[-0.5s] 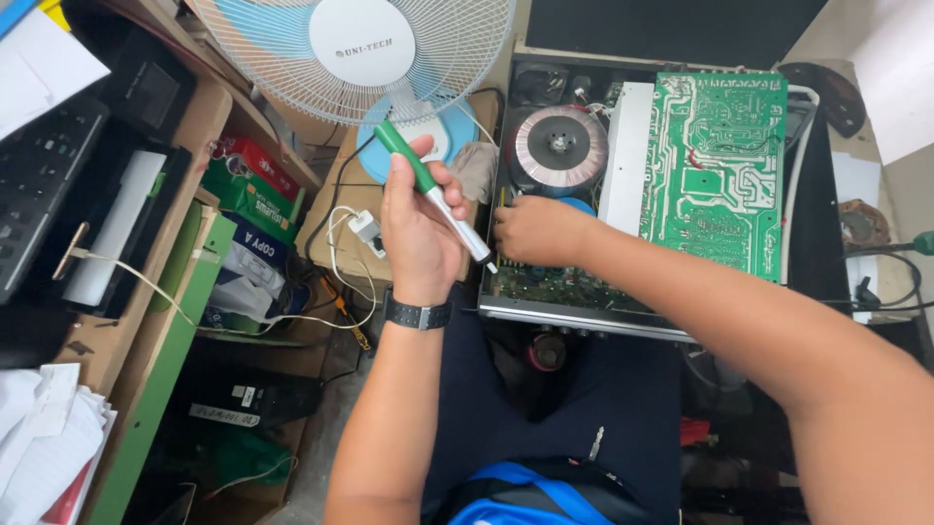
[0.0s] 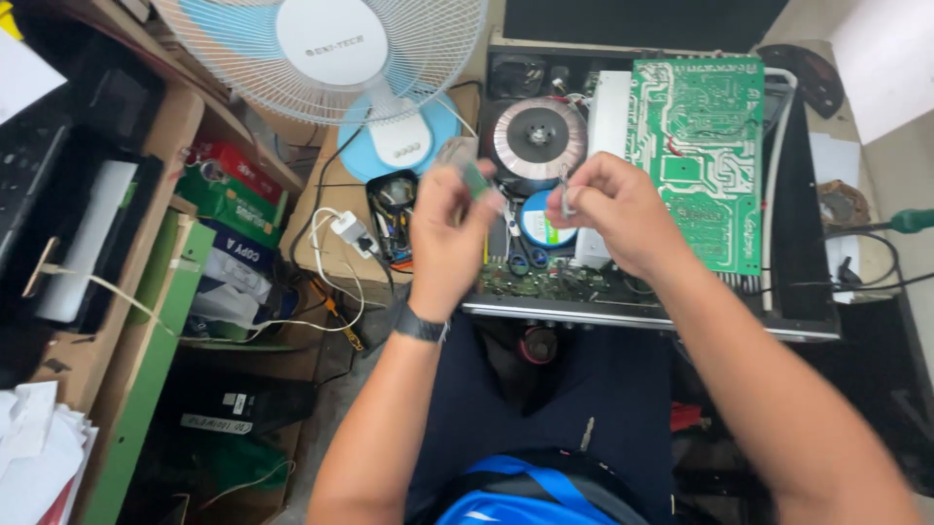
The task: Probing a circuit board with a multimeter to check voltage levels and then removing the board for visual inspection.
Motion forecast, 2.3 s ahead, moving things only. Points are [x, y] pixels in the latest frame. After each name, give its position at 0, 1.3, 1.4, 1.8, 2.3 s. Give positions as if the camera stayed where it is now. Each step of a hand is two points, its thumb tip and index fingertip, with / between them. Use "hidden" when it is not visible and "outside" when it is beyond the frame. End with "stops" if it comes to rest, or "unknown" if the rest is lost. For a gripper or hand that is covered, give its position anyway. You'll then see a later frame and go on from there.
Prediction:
green and silver desoldering pump: [476, 182] [588, 212] stops
small coil of solder wire: [563, 195] [649, 240] [656, 246] [667, 257] [653, 252]
left hand: [497, 196]/[487, 174] [658, 239]/[662, 223] [668, 234]/[672, 214] [673, 262]/[673, 227] [653, 259]/[649, 226]
right hand: [567, 193]/[573, 190] [681, 244]/[669, 252] [687, 249]/[676, 254] [679, 255]/[667, 261] [670, 260]/[650, 261]

